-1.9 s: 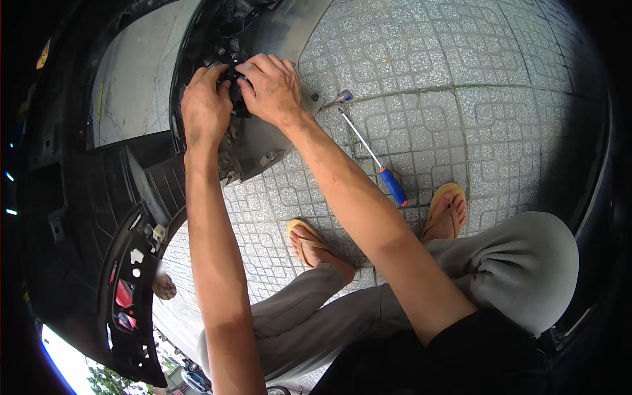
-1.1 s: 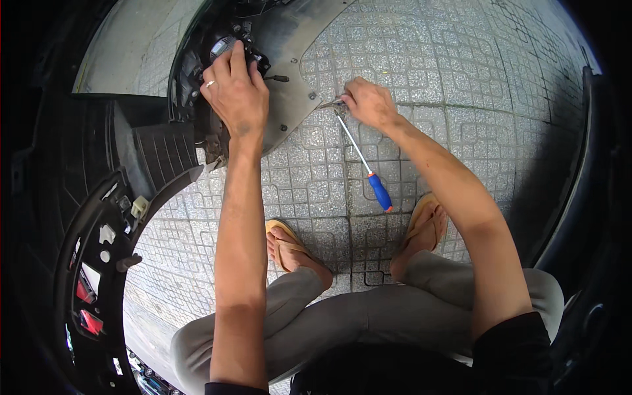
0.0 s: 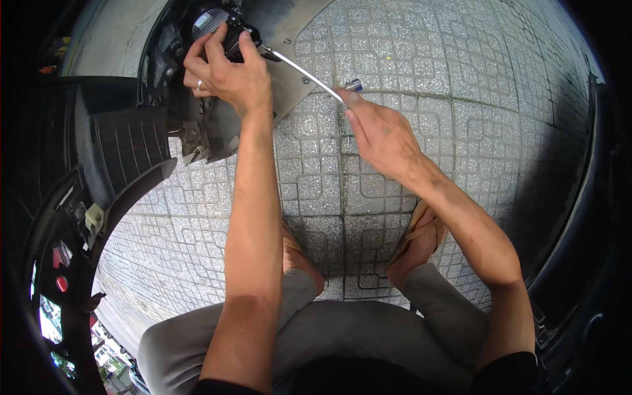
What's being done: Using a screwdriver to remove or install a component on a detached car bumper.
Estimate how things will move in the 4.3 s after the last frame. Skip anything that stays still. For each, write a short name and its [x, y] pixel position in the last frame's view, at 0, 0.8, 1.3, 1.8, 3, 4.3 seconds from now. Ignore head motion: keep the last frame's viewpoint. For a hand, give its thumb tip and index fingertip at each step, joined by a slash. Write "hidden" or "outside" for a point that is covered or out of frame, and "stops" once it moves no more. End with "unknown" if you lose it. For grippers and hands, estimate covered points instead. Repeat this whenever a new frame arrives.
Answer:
long screwdriver with blue and orange handle: [342, 102] [315, 85] [304, 95] [302, 101] [268, 151] [302, 142]
right hand: [355, 116]/[343, 93] [324, 94]/[311, 67] [310, 108]/[305, 79] [305, 109]/[298, 86] [270, 74]/[255, 51] [279, 98]/[261, 70]

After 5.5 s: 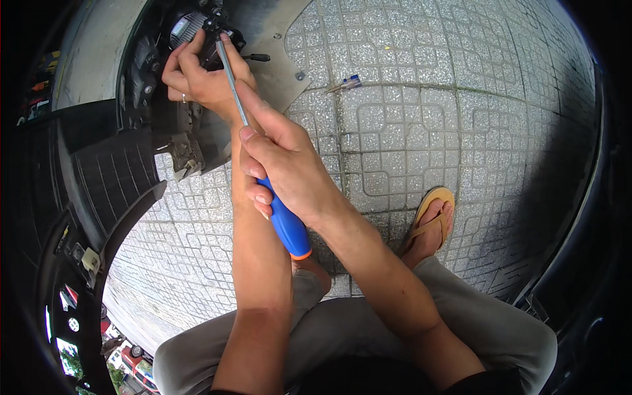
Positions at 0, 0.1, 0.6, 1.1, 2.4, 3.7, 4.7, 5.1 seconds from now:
long screwdriver with blue and orange handle: [263, 178] [260, 179] [250, 182] [264, 179] [244, 179] [277, 166] [230, 172] [260, 160]
right hand: [242, 138]/[238, 89] [241, 137]/[237, 90] [238, 140]/[236, 89] [243, 134]/[239, 91] [227, 120]/[230, 69] [253, 121]/[245, 80] [232, 97]/[230, 79] [252, 82]/[236, 59]

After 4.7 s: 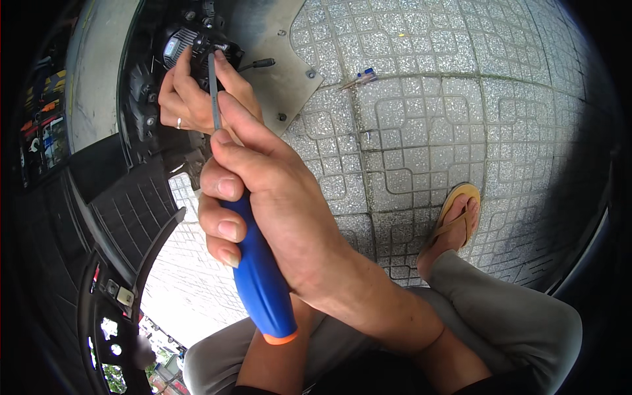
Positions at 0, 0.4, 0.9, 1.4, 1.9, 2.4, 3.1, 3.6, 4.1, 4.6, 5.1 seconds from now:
long screwdriver with blue and orange handle: [237, 205] [262, 198] [258, 198] [300, 182] [282, 186] [282, 182] [274, 177] [264, 186] [317, 157] [338, 139] [279, 183]
left hand: [210, 56]/[189, 59] [212, 59]/[190, 61] [219, 50]/[194, 49] [219, 48]/[195, 45] [222, 57]/[197, 45] [210, 58]/[190, 41] [206, 47]/[209, 34] [197, 54]/[205, 37] [211, 58]/[202, 12] [219, 55]/[204, 18] [217, 51]/[207, 16]
right hand: [223, 136]/[225, 102] [241, 118]/[221, 89] [233, 133]/[215, 101] [267, 138]/[248, 97] [255, 141]/[242, 104] [254, 140]/[241, 105] [250, 136]/[232, 104] [245, 136]/[230, 102] [291, 127]/[266, 93] [300, 119]/[275, 85] [257, 146]/[251, 108]

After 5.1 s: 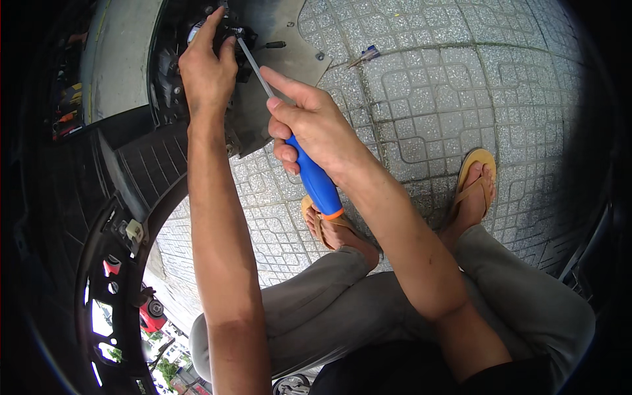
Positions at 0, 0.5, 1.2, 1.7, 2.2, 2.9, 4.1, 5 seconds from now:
long screwdriver with blue and orange handle: [292, 141] [336, 118] [338, 111] [324, 111] [275, 131] [256, 142] [337, 101] [346, 18]
left hand: [232, 37]/[222, 9] [230, 35]/[215, 11] [229, 35]/[219, 14] [229, 34]/[221, 12] [229, 35]/[224, 14] [234, 38]/[227, 16] [232, 36]/[211, 14] [240, 23]/[257, 18]
right hand: [270, 103]/[264, 79] [306, 93]/[288, 66] [309, 86]/[287, 62] [292, 87]/[273, 66] [253, 78]/[236, 66] [242, 90]/[233, 89] [295, 74]/[282, 51] [300, 14]/[276, 11]

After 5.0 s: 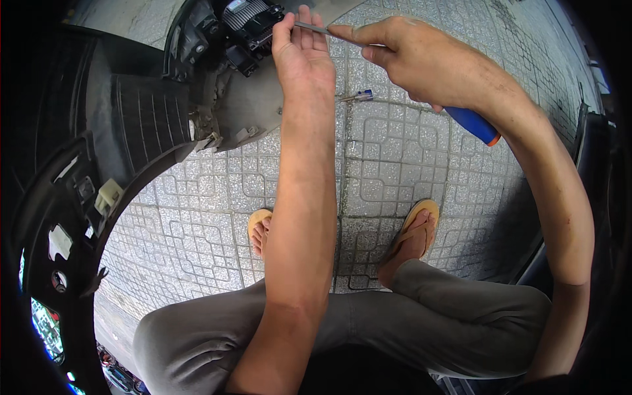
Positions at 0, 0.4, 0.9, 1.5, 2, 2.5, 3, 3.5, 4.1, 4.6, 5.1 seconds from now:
long screwdriver with blue and orange handle: [400, 67] [401, 69] [397, 72] [372, 100] [380, 104] [372, 120] [367, 113] [378, 109] [365, 115] [349, 125] [339, 129]
left hand: [283, 16]/[291, 20] [285, 17]/[289, 17] [280, 29]/[297, 22] [285, 23]/[299, 20] [285, 18]/[290, 17] [286, 22]/[292, 19] [285, 24]/[293, 19] [284, 16]/[289, 14] [284, 20]/[290, 20] [280, 20]/[287, 18] [283, 23]/[295, 22]
right hand: [371, 44]/[342, 27] [377, 52]/[352, 36] [382, 64]/[357, 44] [358, 84]/[335, 50] [358, 82]/[338, 72] [346, 92]/[322, 58] [349, 91]/[329, 55] [358, 81]/[334, 65] [344, 87]/[320, 58] [328, 90]/[309, 57] [326, 97]/[314, 62]

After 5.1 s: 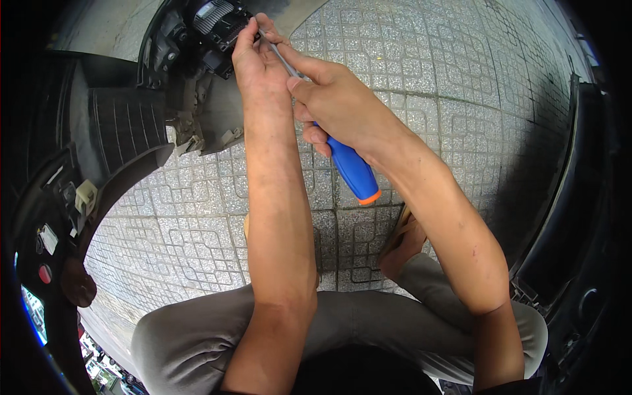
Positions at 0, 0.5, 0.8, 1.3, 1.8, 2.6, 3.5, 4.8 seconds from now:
long screwdriver with blue and orange handle: [314, 118] [324, 95] [318, 92] [309, 83] [321, 81] [316, 83] [303, 126] [435, 140]
left hand: [254, 24]/[267, 21] [254, 33]/[268, 26] [252, 34]/[268, 26] [257, 36]/[275, 33] [257, 19]/[264, 17] [257, 17]/[259, 21] [242, 28]/[262, 24] [238, 15]/[238, 4]
right hand: [295, 87]/[284, 56] [317, 93]/[301, 65] [312, 93]/[296, 66] [308, 91]/[293, 54] [328, 89]/[301, 49] [314, 82]/[299, 61] [282, 89]/[274, 60] [414, 97]/[414, 90]

